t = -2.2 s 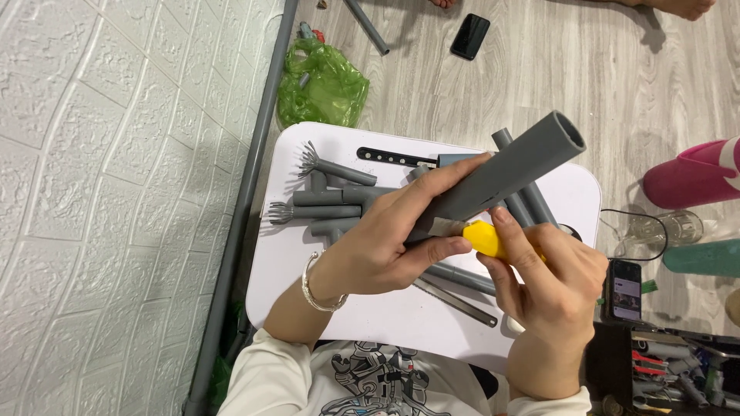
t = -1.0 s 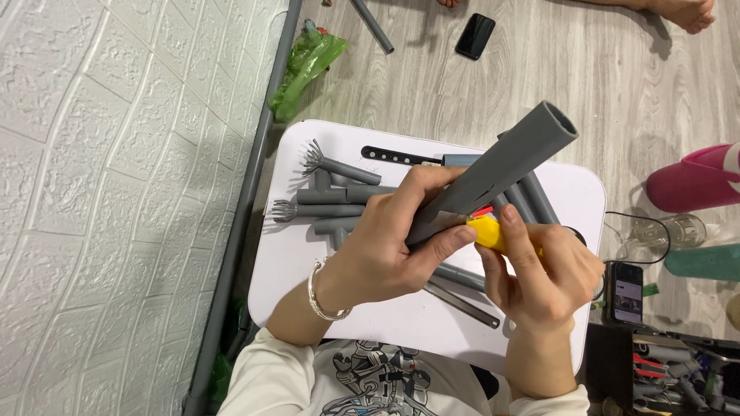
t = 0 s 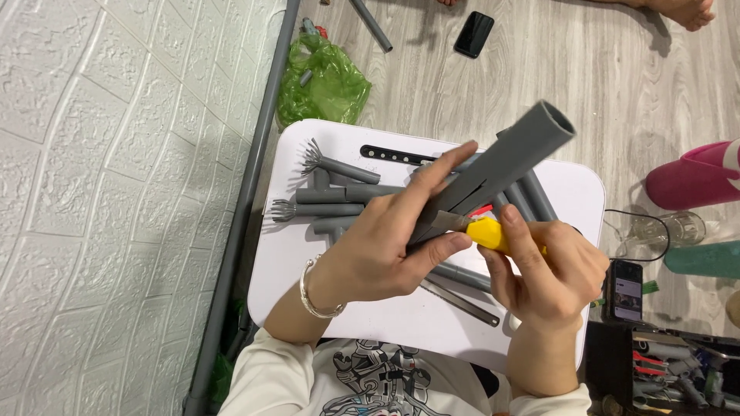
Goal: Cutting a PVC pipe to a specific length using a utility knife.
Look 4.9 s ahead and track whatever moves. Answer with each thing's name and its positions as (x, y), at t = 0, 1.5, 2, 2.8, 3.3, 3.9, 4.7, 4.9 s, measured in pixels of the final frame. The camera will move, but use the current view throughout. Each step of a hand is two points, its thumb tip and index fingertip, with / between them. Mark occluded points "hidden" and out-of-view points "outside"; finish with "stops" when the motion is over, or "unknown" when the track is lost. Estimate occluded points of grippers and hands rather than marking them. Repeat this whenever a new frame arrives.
long gray slotted PVC pipe: (490, 174) (499, 176) (502, 186) (496, 169) (500, 174) (503, 188) (504, 178) (502, 176)
yellow utility knife: (487, 233) (492, 238) (498, 235) (542, 231) (502, 232) (491, 245) (510, 235) (489, 240)
left hand: (466, 241)/(466, 148) (470, 253)/(477, 158) (473, 246)/(478, 174) (457, 224)/(477, 140) (443, 261)/(485, 165) (469, 263)/(480, 185) (473, 265)/(484, 167) (475, 261)/(482, 160)
right hand: (485, 230)/(507, 207) (488, 236)/(514, 212) (495, 233)/(523, 205) (532, 237)/(562, 196) (493, 237)/(522, 203) (485, 244)/(509, 213) (506, 236)/(534, 207) (487, 243)/(510, 213)

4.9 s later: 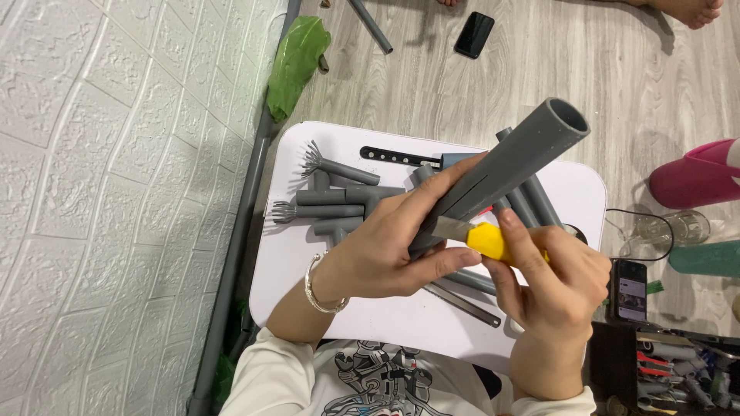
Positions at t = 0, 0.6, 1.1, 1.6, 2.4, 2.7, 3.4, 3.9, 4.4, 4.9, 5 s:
long gray slotted PVC pipe: (497, 174) (498, 189) (469, 155) (468, 164) (496, 182) (500, 191) stops
yellow utility knife: (487, 239) (500, 235) (570, 213) (495, 237) (487, 240) (498, 242) (492, 240) (500, 242) stops
left hand: (472, 260)/(478, 159) (481, 250)/(472, 183) (427, 201)/(464, 143) (420, 201)/(460, 142) (471, 253)/(479, 159) (481, 256)/(483, 171) (474, 254)/(478, 162) (481, 258)/(483, 169) (478, 255)/(478, 168) stops
right hand: (485, 242)/(507, 212) (496, 233)/(524, 207) (566, 225)/(584, 181) (487, 253)/(508, 209) (485, 245)/(506, 214) (494, 243)/(517, 217) (489, 245)/(511, 214) (497, 244)/(523, 216) (492, 244)/(518, 214) (495, 233)/(521, 212) (495, 235)/(521, 213)

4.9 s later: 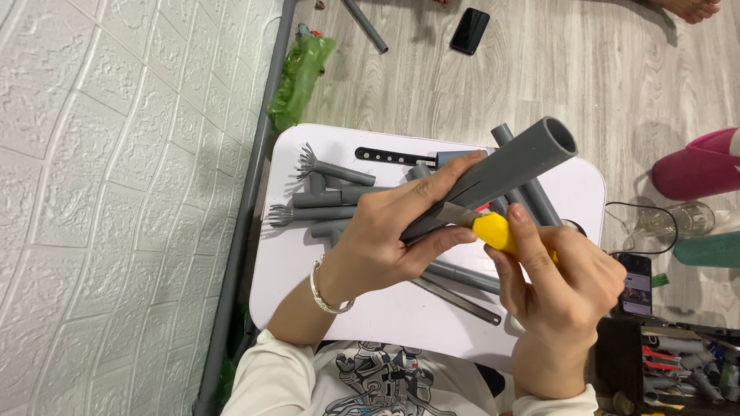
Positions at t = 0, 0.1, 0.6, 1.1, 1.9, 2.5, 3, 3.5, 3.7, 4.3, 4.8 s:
long gray slotted PVC pipe: (490, 180) (491, 182) (495, 174) (490, 188) (483, 163) (488, 163) (485, 149) (494, 152) (505, 161) (513, 157) (511, 141)
yellow utility knife: (493, 230) (494, 231) (490, 228) (497, 233) (474, 230) (516, 211) (476, 233) (479, 233) (498, 229) (505, 226) (475, 235)
left hand: (473, 245)/(471, 160) (474, 246)/(469, 160) (472, 241)/(471, 155) (475, 246)/(469, 167) (455, 242)/(458, 151) (442, 244)/(462, 143) (444, 257)/(458, 142) (452, 246)/(459, 151) (460, 247)/(472, 154) (455, 248)/(467, 157) (464, 247)/(465, 148)
right hand: (491, 229)/(515, 206) (490, 230)/(515, 207) (488, 230)/(513, 204) (493, 230)/(524, 209) (476, 235)/(493, 207) (511, 217)/(541, 185) (477, 244)/(491, 207) (479, 236)/(497, 205) (492, 231)/(519, 203) (499, 231)/(526, 199) (475, 241)/(491, 207)

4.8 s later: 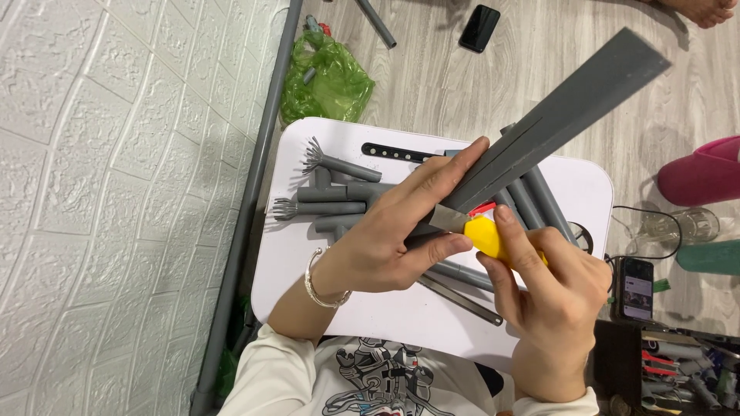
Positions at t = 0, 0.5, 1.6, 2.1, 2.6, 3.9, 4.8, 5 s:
long gray slotted PVC pipe: (530, 141) (534, 144) (534, 166) (534, 167) (535, 167) (536, 163) (530, 138) (536, 154)
left hand: (475, 248)/(480, 147) (477, 247)/(482, 153) (478, 256)/(483, 165) (477, 255)/(481, 170) (479, 256)/(481, 171) (478, 253)/(479, 170) (471, 251)/(475, 155) (481, 258)/(478, 160)
right hand: (484, 242)/(502, 208) (486, 238)/(506, 207) (489, 238)/(516, 209) (491, 236)/(515, 209) (491, 238)/(518, 209) (493, 233)/(518, 208) (481, 242)/(504, 210) (492, 238)/(517, 210)

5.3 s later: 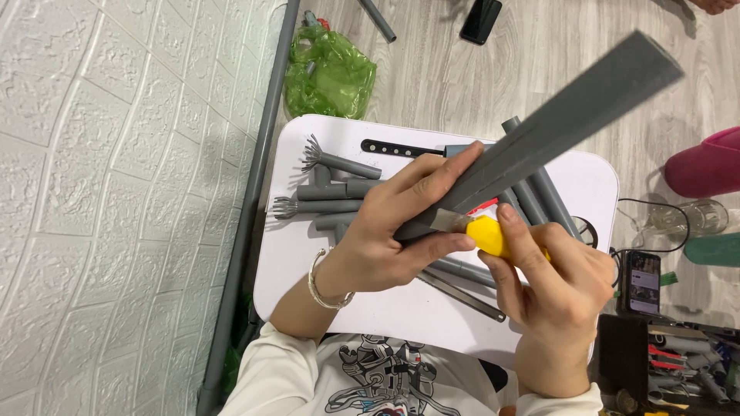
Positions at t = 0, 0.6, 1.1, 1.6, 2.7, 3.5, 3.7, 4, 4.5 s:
long gray slotted PVC pipe: (533, 142) (531, 122) (536, 121) (539, 131) (534, 140) (528, 156) (525, 155) (507, 137) (507, 136)
yellow utility knife: (487, 235) (481, 234) (485, 235) (487, 235) (490, 231) (500, 227) (537, 234) (555, 229) (523, 220)
left hand: (475, 251)/(475, 158) (468, 245)/(474, 153) (474, 245)/(475, 154) (474, 246)/(475, 156) (477, 248)/(469, 162) (478, 246)/(463, 170) (477, 244)/(459, 164) (462, 222)/(448, 157) (435, 193)/(467, 145)
right hand: (483, 239)/(507, 206) (480, 241)/(500, 207) (482, 238)/(506, 207) (488, 238)/(510, 204) (487, 234)/(511, 203) (495, 225)/(526, 202) (533, 230)/(574, 206) (543, 233)/(585, 195) (515, 227)/(547, 190)

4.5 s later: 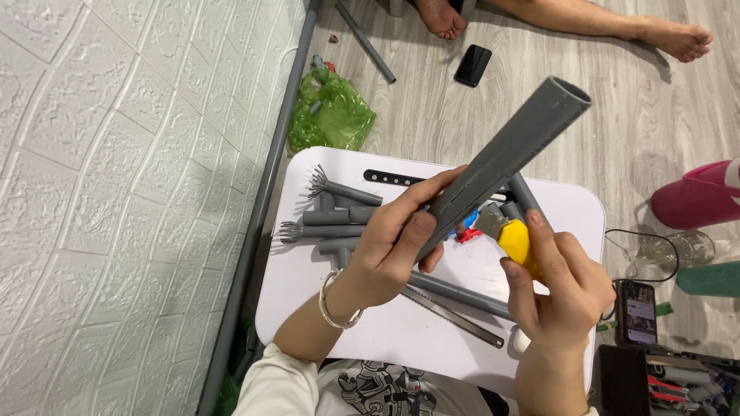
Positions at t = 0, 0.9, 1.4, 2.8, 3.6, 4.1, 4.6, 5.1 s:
long gray slotted PVC pipe: (495, 165) (505, 172) (506, 166) (510, 173) (513, 179) (511, 176) (504, 181) (506, 186)
yellow utility knife: (515, 242) (487, 247) (478, 255) (490, 253) (480, 255) (495, 244) (488, 246) (504, 243)
left hand: (432, 215)/(461, 173) (449, 257)/(470, 177) (456, 262)/(464, 175) (465, 272)/(465, 182) (467, 275)/(469, 180) (469, 273)/(470, 172) (467, 268)/(470, 179) (469, 272)/(473, 181)
right hand: (508, 249)/(535, 214) (487, 256)/(501, 223) (478, 264)/(493, 231) (485, 256)/(509, 226) (482, 259)/(502, 228) (493, 250)/(515, 221) (488, 254)/(504, 224) (500, 247)/(525, 221)

